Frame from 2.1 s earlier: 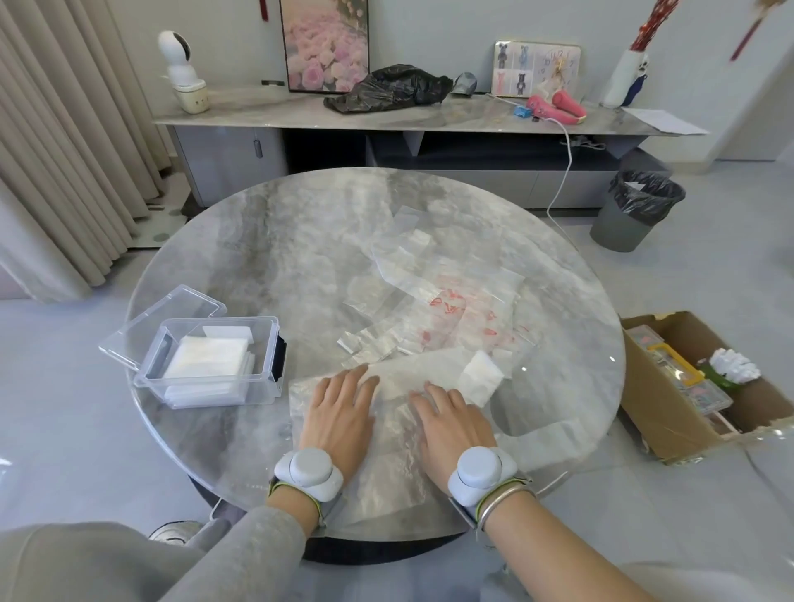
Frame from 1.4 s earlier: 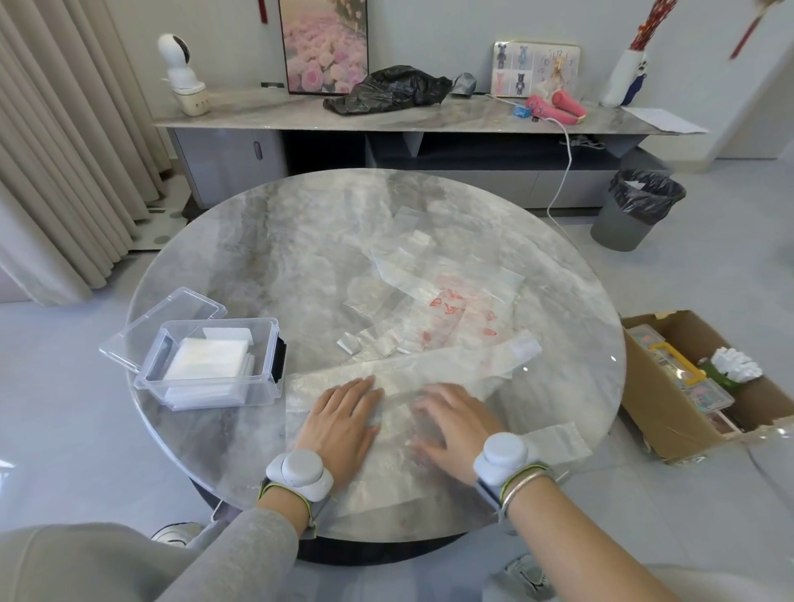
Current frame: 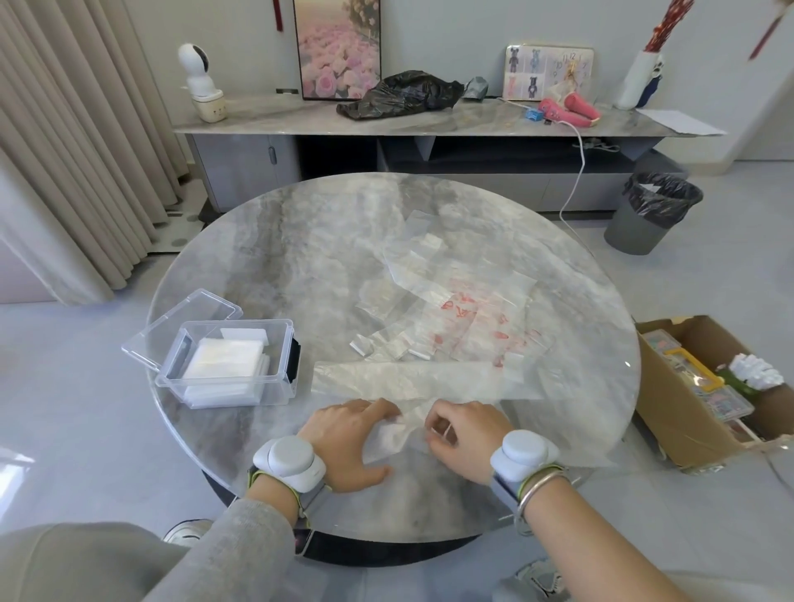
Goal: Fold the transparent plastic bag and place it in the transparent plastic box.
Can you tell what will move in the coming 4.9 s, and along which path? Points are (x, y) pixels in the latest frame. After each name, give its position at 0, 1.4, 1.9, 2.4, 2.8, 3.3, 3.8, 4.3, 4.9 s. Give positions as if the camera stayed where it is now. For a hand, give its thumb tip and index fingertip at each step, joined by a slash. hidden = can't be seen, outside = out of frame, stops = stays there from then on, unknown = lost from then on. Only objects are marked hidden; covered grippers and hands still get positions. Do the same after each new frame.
clear plastic bag: (416, 416) (412, 401) (408, 399) (411, 399) (408, 399) (414, 402) (411, 423) (413, 422) (414, 438)
left hand: (394, 463)/(399, 409) (327, 403)/(316, 400) (322, 419)/(319, 388) (374, 423)/(364, 388) (373, 425)/(366, 385) (398, 437)/(382, 408) (364, 410)/(371, 390) (344, 414)/(351, 400) (364, 427)/(366, 408)
right hand: (426, 429)/(428, 423) (474, 390)/(482, 389) (478, 393)/(482, 383) (433, 415)/(453, 402) (436, 464)/(413, 422) (437, 415)/(430, 409) (442, 407)/(435, 397) (443, 410)/(436, 388) (450, 408)/(442, 390)

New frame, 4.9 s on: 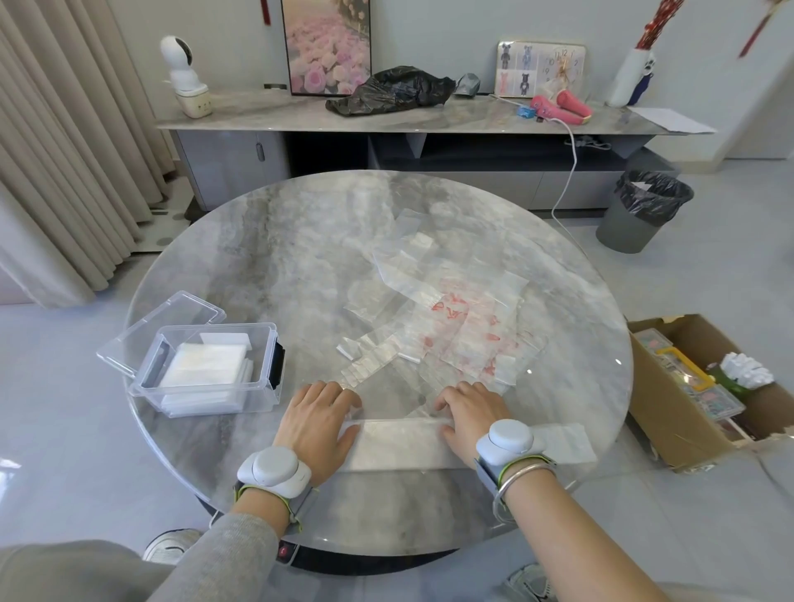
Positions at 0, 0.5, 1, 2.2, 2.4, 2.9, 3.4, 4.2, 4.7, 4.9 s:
clear plastic bag: (403, 444) (411, 426) (410, 424) (399, 410) (402, 408) (404, 428) (398, 395) stops
left hand: (351, 434)/(353, 414) (341, 395)/(345, 381) (360, 431)/(387, 412) (371, 440)/(382, 426) (357, 432)/(383, 426) (354, 431)/(383, 423) (356, 431)/(383, 423) (359, 433)/(381, 419) (372, 424)/(371, 387) (377, 426)/(372, 386)
right hand: (440, 413)/(432, 394) (442, 413)/(445, 410) (415, 401)/(425, 404) (430, 425)/(407, 440) (443, 415)/(418, 423) (423, 450)/(404, 458) (427, 414)/(408, 426) (419, 424)/(415, 399) (411, 423)/(406, 395) (409, 423)/(404, 394)

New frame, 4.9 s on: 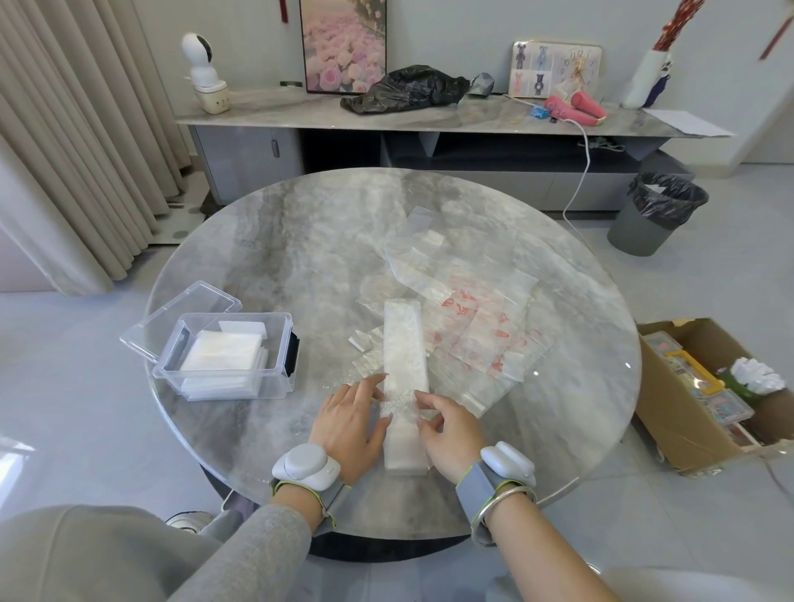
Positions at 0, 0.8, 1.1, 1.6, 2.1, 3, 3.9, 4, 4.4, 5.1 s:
clear plastic bag: (404, 386) (406, 382) (405, 382) (406, 383) (403, 378) (421, 387) stops
left hand: (387, 415)/(383, 377) (384, 411)/(387, 393) (387, 406)/(388, 379) (386, 422)/(390, 406) (369, 416)/(392, 401) (388, 418)/(398, 409) (397, 408)/(392, 411) (395, 406)/(389, 409) (393, 412)/(396, 382) (397, 428)/(402, 403)
right hand: (418, 415)/(413, 386) (399, 433)/(414, 413) (399, 447)/(414, 412) (415, 451)/(408, 416) (420, 473)/(409, 451) (427, 413)/(440, 416) (420, 408)/(431, 401) (420, 409)/(432, 401) (422, 412)/(431, 400) (432, 464)/(429, 442)

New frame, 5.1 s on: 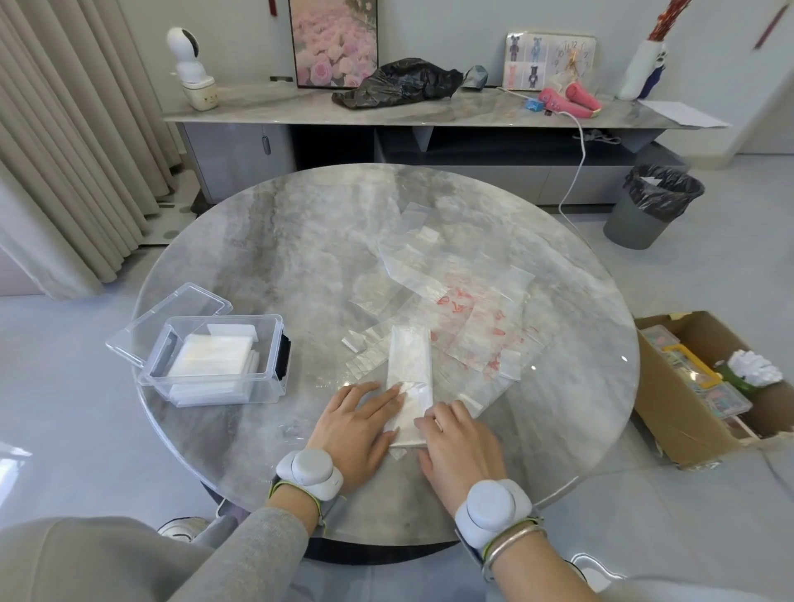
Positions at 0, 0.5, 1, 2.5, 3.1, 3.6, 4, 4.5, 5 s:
clear plastic bag: (409, 386) (406, 377) (408, 401) (415, 403) (418, 396) (391, 389) (398, 383) (360, 346) (245, 333)
left hand: (391, 430)/(397, 405) (370, 428)/(400, 395) (391, 415)/(390, 408) (387, 430)/(404, 391) (407, 425)/(408, 389) (384, 364)/(364, 335) (377, 363)/(376, 350) (331, 325)/(330, 318) (209, 324)/(206, 325)
right hand: (428, 467)/(425, 445) (428, 425)/(428, 422) (422, 406)/(436, 399) (426, 420)/(420, 405) (411, 409)/(426, 411) (403, 402)/(412, 406) (413, 389)/(420, 392) (382, 352)/(387, 348) (268, 323)/(282, 311)

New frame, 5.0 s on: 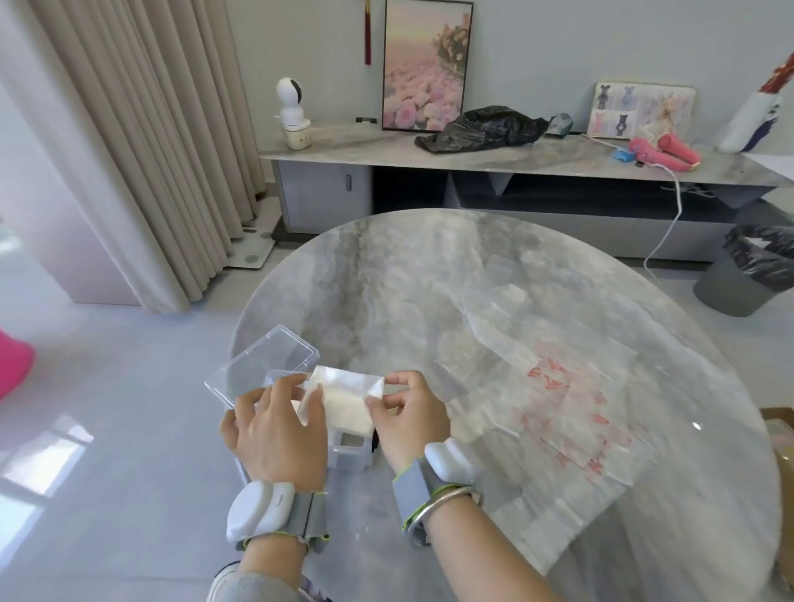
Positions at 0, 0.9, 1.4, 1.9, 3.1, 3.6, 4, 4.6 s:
clear plastic bag: (344, 398) (306, 413) (316, 411) (306, 414) stops
clear plastic bag: (552, 453) (552, 453) (552, 453) (537, 439) (507, 456) (487, 464) (494, 472) (495, 467)
plastic bag with red print: (567, 395) (567, 395) (567, 395) (564, 381) (735, 508) stops
left hand: (312, 386)/(306, 385) (273, 432)/(298, 426) (286, 424)/(309, 412) (492, 492)/(506, 464) (443, 503)/(456, 459) (516, 580)/(488, 508) (450, 529)/(480, 523) (495, 532)/(474, 456)
right hand: (369, 393)/(383, 379) (333, 400)/(331, 398) (362, 395)/(347, 386) (548, 432)/(569, 399) (538, 520)/(513, 452) (534, 578)/(531, 560) (478, 570)/(495, 543) (529, 556)/(523, 532)

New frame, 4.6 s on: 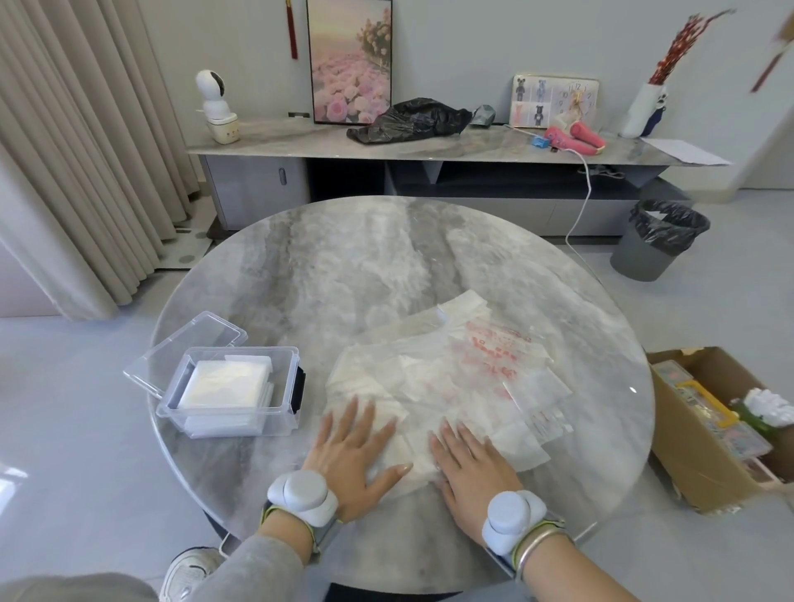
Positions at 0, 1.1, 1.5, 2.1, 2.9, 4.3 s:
clear plastic bag: (416, 416) (427, 430) (429, 433) (429, 432) (432, 436) (420, 454)
left hand: (405, 464)/(396, 408) (379, 460)/(378, 462) (357, 439)/(360, 435) (352, 435)/(348, 431) (384, 456)/(412, 416) (416, 507)/(409, 497)
right hand: (446, 488)/(447, 473) (464, 465)/(462, 464) (490, 444)/(511, 458) (504, 453)/(526, 463) (502, 467)/(515, 443) (453, 412)/(451, 400)

